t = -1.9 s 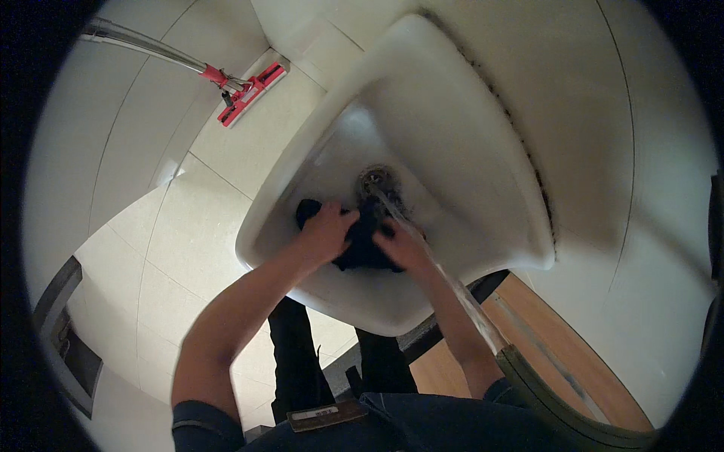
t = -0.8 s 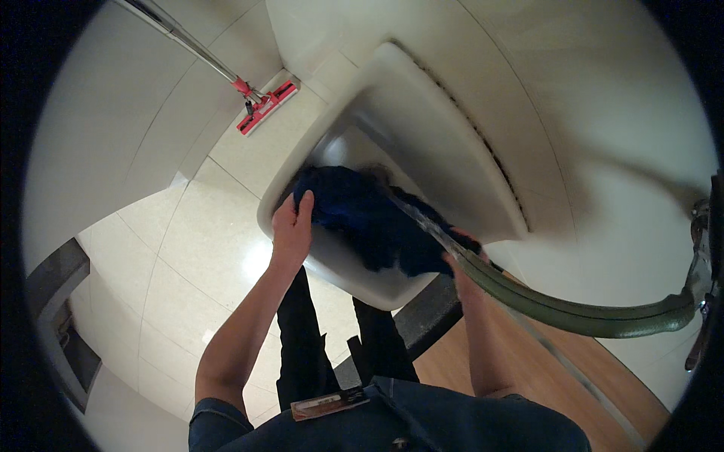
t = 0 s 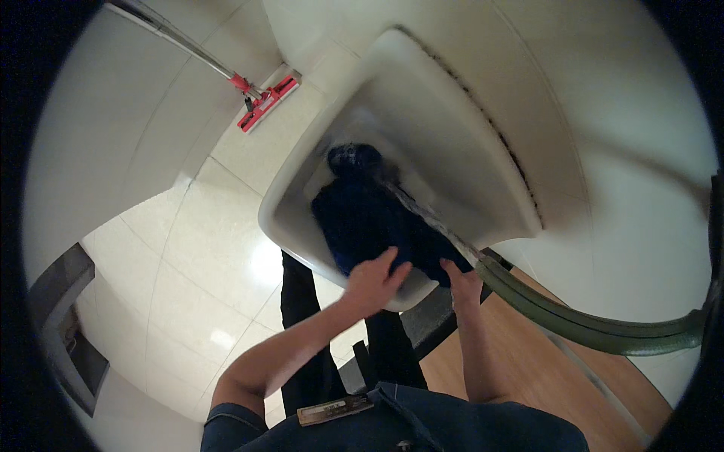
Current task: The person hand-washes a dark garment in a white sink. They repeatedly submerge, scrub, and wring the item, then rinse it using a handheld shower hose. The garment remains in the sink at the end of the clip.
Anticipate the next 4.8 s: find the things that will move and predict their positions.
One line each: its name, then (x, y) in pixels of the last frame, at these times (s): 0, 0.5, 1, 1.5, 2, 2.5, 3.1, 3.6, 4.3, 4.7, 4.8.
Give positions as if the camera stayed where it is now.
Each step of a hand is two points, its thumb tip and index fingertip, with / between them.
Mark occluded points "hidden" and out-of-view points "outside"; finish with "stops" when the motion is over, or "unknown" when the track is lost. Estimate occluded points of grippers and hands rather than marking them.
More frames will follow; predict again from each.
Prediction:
dark blue cloth: (379, 232) (418, 228) (449, 272) (430, 224) (382, 188) (394, 231) (402, 179) (387, 218) (393, 217) (360, 224) (351, 226)
left hand: (411, 267)/(397, 254) (465, 292)/(445, 249) (357, 188)/(364, 173) (395, 260)/(396, 250) (392, 245)/(394, 227) (375, 212)/(354, 190) (401, 263)/(392, 238) (346, 179)/(363, 190) (374, 185)/(364, 175) (344, 198)/(339, 190) (351, 200)/(346, 190)
right hand: (445, 257)/(459, 240) (428, 252)/(420, 239) (517, 335)/(521, 311) (454, 272)/(469, 251) (402, 190)/(404, 179) (407, 222)/(409, 211) (376, 197)/(385, 174) (365, 238)/(366, 219) (416, 186)/(422, 181) (369, 268)/(358, 251) (354, 254)/(348, 238)

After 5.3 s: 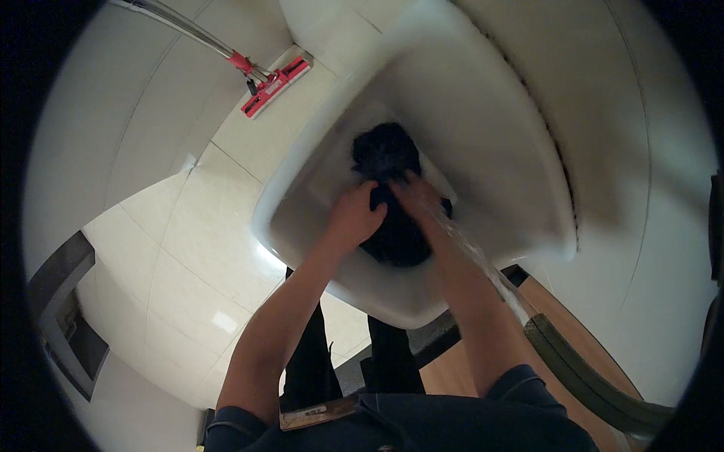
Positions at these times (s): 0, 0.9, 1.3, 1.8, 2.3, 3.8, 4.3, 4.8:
dark blue cloth: (388, 203) (385, 219) (369, 216) (374, 182) (364, 166) (387, 224) (385, 219) (404, 215)
left hand: (381, 204)/(373, 185) (364, 179)/(371, 182) (357, 202)/(344, 183) (363, 225)/(338, 189) (373, 238)/(359, 210) (360, 201)/(362, 196) (380, 280)/(365, 257) (395, 309)/(412, 284)
right hand: (403, 180)/(416, 173) (400, 202)/(410, 199) (365, 240)/(380, 197) (398, 179)/(412, 154) (382, 194)/(392, 170) (393, 189)/(407, 177) (412, 260)/(411, 246) (435, 186)/(447, 169)

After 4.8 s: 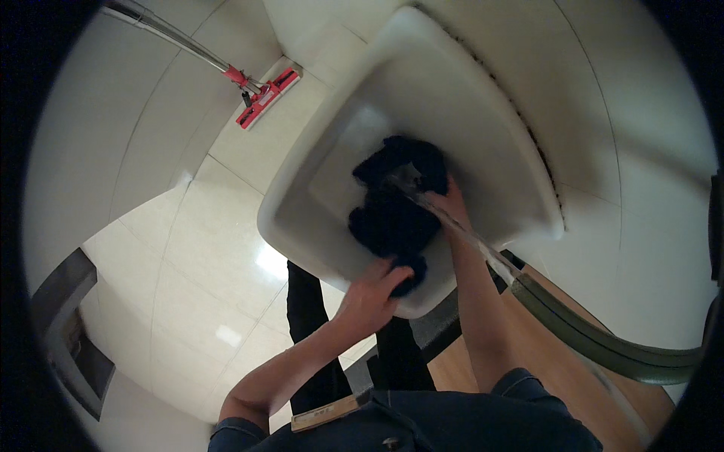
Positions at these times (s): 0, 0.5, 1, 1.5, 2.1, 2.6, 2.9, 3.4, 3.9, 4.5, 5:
dark blue cloth: (396, 209) (382, 213) (360, 204) (371, 191) (372, 211) (384, 225) (440, 216) (398, 184) (413, 234) (390, 193) (399, 217)
dark blue cloth: hidden hidden hidden hidden hidden (328, 175) (345, 216) (374, 234) (349, 201) (348, 222) (346, 232)
left hand: (395, 298)/(409, 272) (368, 217)/(357, 199) (358, 198)/(371, 195) (348, 187)/(327, 176) (369, 206)/(376, 202) (340, 221)/(340, 196) (366, 275)/(369, 267) (424, 296)/(412, 276) (389, 239)/(378, 247) (368, 233)/(365, 221) (376, 245)/(361, 236)
right hand: (423, 181)/(434, 164) (390, 211)/(394, 189) (356, 195)/(376, 194) (395, 188)/(400, 169) (377, 202)/(389, 196) (402, 212)/(415, 194) (461, 220)/(471, 211) (391, 196)/(412, 175) (424, 244)/(436, 232) (389, 207)/(404, 182) (406, 233)/(416, 212)

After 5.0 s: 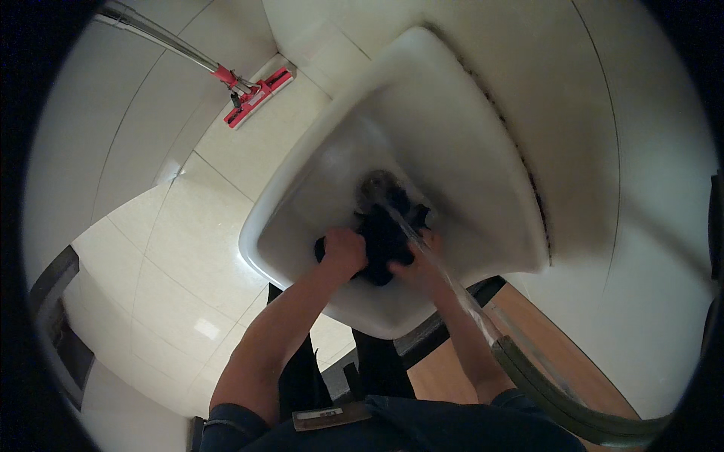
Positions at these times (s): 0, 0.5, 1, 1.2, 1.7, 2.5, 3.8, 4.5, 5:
dark blue cloth: (390, 234) (392, 212) (381, 228) (378, 218) (441, 268) (411, 245) (387, 225) (392, 228) (374, 215)
dark blue cloth: (337, 251) (340, 242) (325, 224) (320, 225) (342, 204) (342, 204) (342, 204) (342, 204) (324, 190)
left hand: (365, 260)/(351, 249) (358, 247)/(352, 238) (347, 239)/(352, 205) (342, 227)/(350, 203) (390, 227)/(382, 210) (400, 222)/(394, 214) (363, 223)/(358, 212) (378, 223)/(378, 218) (339, 199)/(344, 168)
right hand: (396, 251)/(408, 230) (391, 194)/(402, 184) (370, 216)/(386, 200) (379, 193)/(393, 193) (461, 276)/(453, 262) (439, 231)/(451, 225) (394, 222)/(412, 195) (403, 208)/(409, 201) (376, 220)/(397, 200)

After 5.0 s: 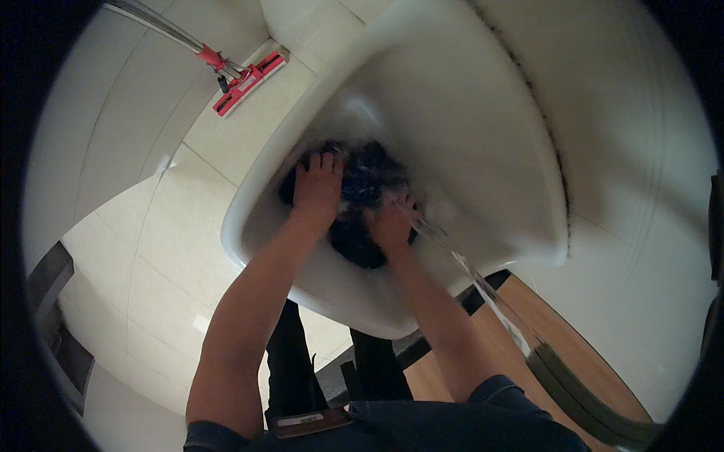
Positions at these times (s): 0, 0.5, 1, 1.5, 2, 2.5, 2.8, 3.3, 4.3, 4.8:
dark blue cloth: (368, 206) (384, 223) (378, 204) (468, 296) (419, 257) (377, 207) (379, 226) (377, 198) (391, 229) (484, 354)
dark blue cloth: (311, 175) (312, 224) (308, 215) (301, 212) (298, 212) (303, 212) (297, 212) (289, 205) (297, 206) (309, 186)
left hand: (330, 188)/(334, 154) (307, 248)/(313, 232) (300, 251)/(314, 220) (302, 247)/(312, 217) (305, 245)/(314, 221) (304, 253)/(314, 221) (299, 253)/(307, 221) (305, 250)/(313, 220) (305, 252)/(316, 218) (308, 243)/(320, 214)
right hand: (370, 210)/(392, 189) (402, 241)/(420, 213) (392, 183)/(404, 180) (559, 308)/(533, 285) (494, 272)/(480, 248) (379, 178)/(402, 177) (404, 241)/(415, 218) (387, 177)/(409, 159) (411, 245)/(428, 231) (518, 394)/(533, 345)

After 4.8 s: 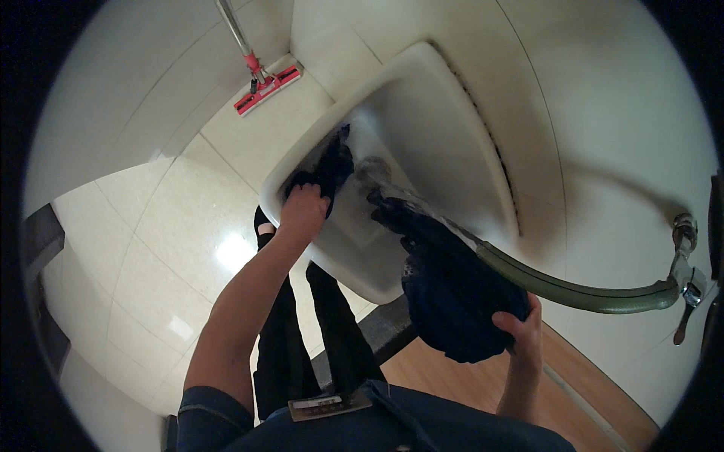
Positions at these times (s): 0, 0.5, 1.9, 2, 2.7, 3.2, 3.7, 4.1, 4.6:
dark blue cloth: (458, 288) (406, 228) (374, 235) (382, 216) (373, 208) (383, 199) (435, 240) (379, 179) (371, 172)
dark blue cloth: (324, 172) (339, 176) (339, 176) (339, 176) (341, 171) (340, 177) (356, 233) (349, 214) (346, 210)
left hand: (316, 219)/(327, 196) (371, 272)/(368, 251) (365, 219)/(379, 220) (369, 216)/(380, 215) (353, 209)/(345, 175) (340, 214)/(341, 198) (356, 257)/(352, 230) (357, 254)/(361, 231) (356, 249)/(361, 236)
right hand: (489, 315)/(496, 284) (453, 244)/(459, 226) (360, 264)/(381, 247) (381, 214)/(397, 211) (389, 214)/(409, 196) (385, 206)/(406, 188) (455, 263)/(475, 223) (355, 190)/(364, 164) (357, 174)/(375, 159)

